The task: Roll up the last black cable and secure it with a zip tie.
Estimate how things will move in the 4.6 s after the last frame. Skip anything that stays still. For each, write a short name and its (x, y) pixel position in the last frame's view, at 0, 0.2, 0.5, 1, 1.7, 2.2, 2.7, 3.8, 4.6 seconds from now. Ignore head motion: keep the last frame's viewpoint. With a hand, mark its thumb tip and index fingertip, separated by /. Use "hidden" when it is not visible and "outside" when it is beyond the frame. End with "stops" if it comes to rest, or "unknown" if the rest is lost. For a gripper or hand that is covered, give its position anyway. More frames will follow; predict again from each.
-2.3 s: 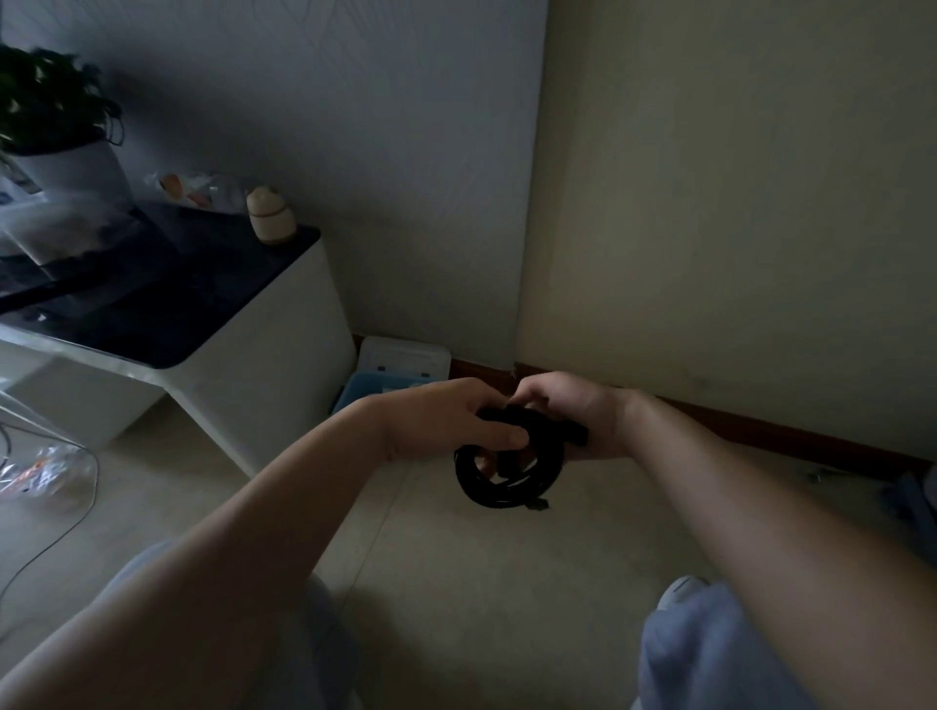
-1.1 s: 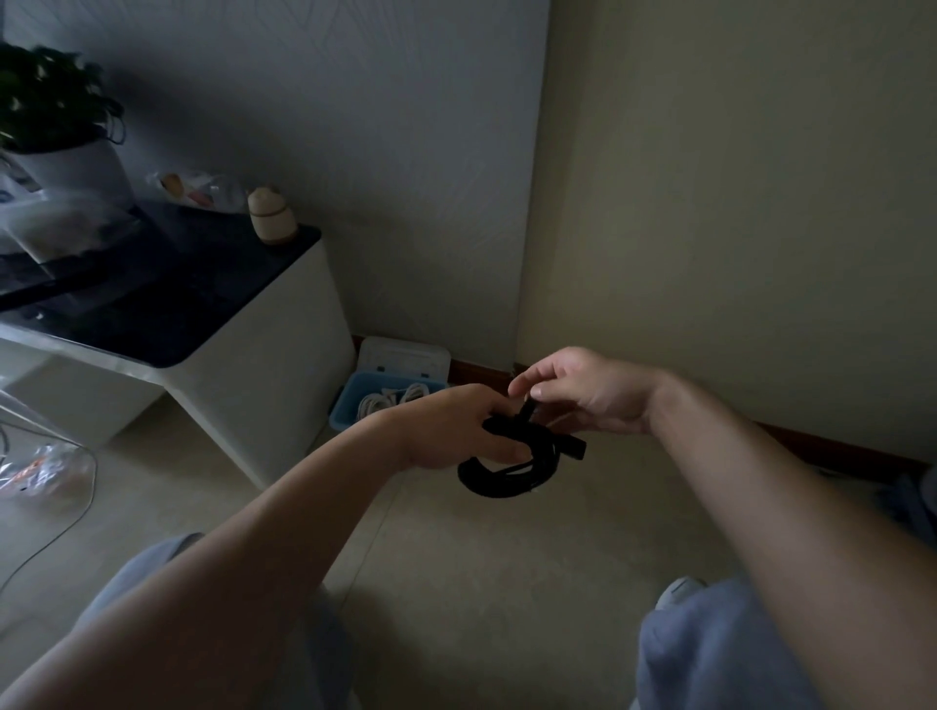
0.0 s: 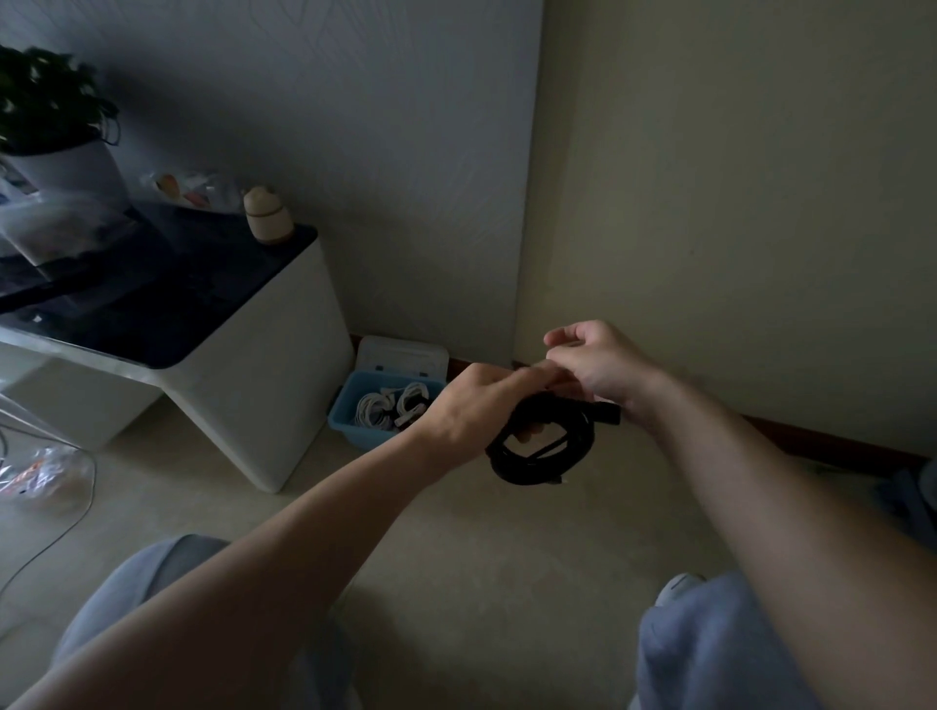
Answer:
coiled black cable: (542, 439) (540, 446) (525, 455) (524, 453) (526, 451) (506, 448) (512, 442) (485, 403) (489, 420)
black cable tie: (539, 382) (543, 377) (542, 373) hidden hidden (528, 370) (518, 379) (489, 371) hidden
left hand: (555, 371)/(547, 417) (542, 395)/(549, 416) (536, 407)/(537, 393) (531, 402)/(535, 406) (538, 402)/(543, 408) (515, 407)/(521, 397) (501, 394)/(518, 387) (488, 345)/(501, 345) (493, 364)/(498, 378)
right hand: (551, 357)/(543, 344) (546, 356)/(542, 344) (541, 353)/(539, 337) (549, 375)/(545, 358) (557, 365)/(551, 353) (541, 335)/(542, 320) (520, 348)/(525, 329) (486, 372)/(496, 354) (490, 388)/(489, 366)

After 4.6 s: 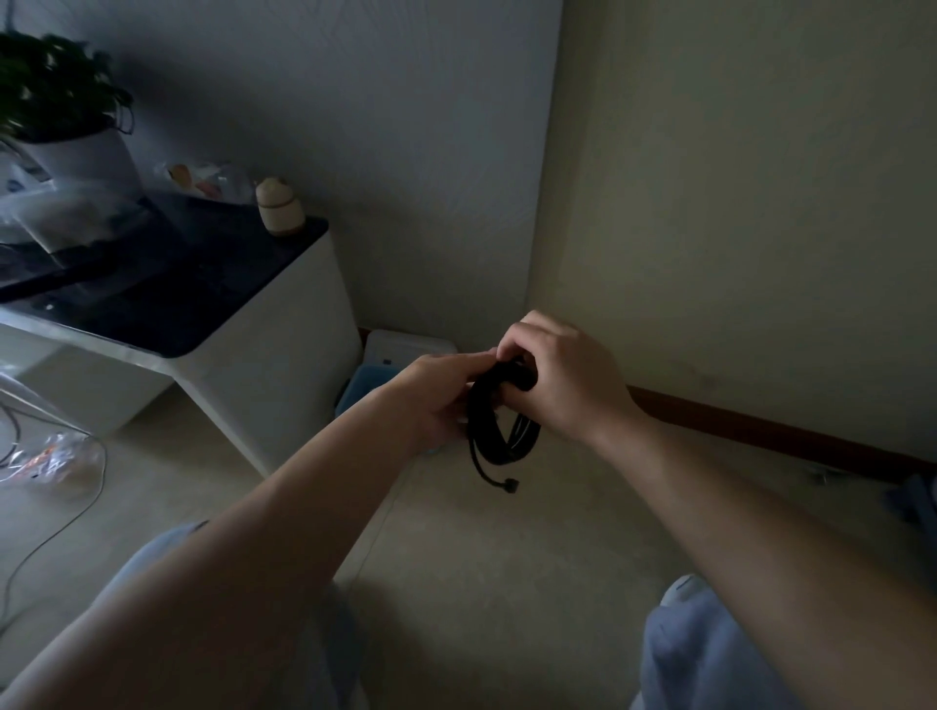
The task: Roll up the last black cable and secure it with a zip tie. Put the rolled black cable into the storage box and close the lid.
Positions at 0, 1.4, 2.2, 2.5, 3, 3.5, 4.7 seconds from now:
coiled black cable: (502, 416) (408, 362) (428, 451) stops
blue storage box: (373, 394) (373, 394) (399, 394) (411, 411) (452, 447) (451, 471) (451, 471)
white box lid: (407, 351) (407, 351) (407, 351) (407, 351) (407, 351) (408, 373) (442, 373)
left hand: (507, 360)/(511, 374) (395, 345)/(396, 349) (365, 410)/(355, 396) (378, 426)/(361, 413) (394, 425)/(379, 427) (389, 393)/(363, 378) (383, 378)/(381, 376)
right hand: (503, 383)/(503, 361) (417, 354)/(430, 351) (434, 402)/(444, 389) (460, 426)/(463, 420) (502, 415)/(509, 412) (434, 385)/(436, 395) (521, 380)/(505, 370)

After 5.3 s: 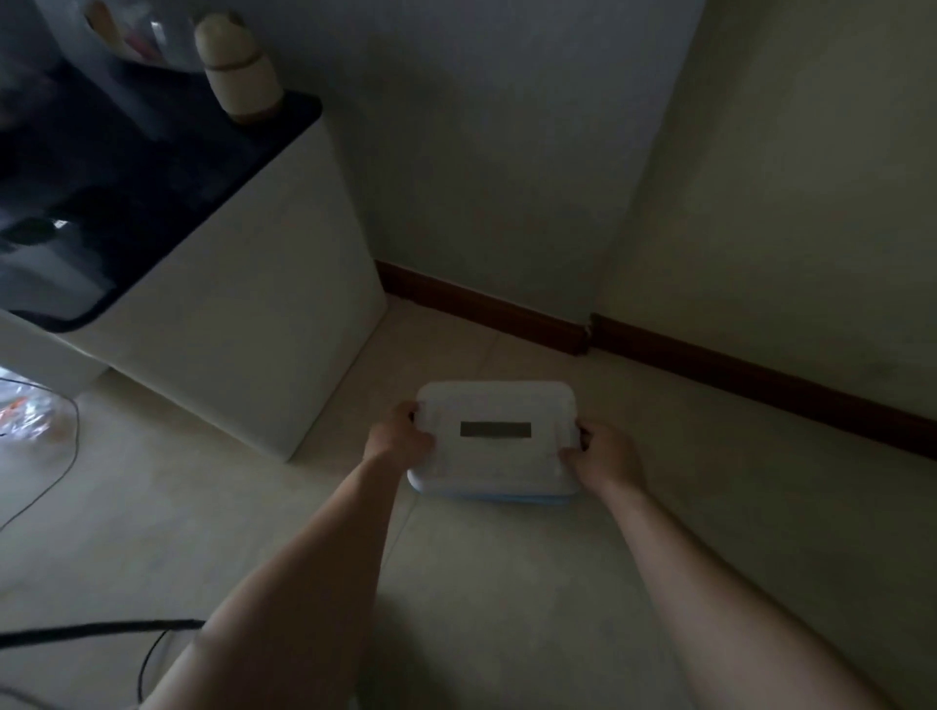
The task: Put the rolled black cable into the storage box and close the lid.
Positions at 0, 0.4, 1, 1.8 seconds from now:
blue storage box: (498, 495) (498, 495) (498, 494) (521, 462)
white box lid: (495, 436) (497, 441) (498, 440) (526, 408)
left hand: (427, 439)/(415, 404) (429, 443)/(421, 404) (424, 443)/(412, 439) (491, 458)/(472, 404)
right hand: (563, 453)/(568, 430) (563, 464)/(570, 442) (571, 461)/(586, 453) (542, 465)/(576, 431)

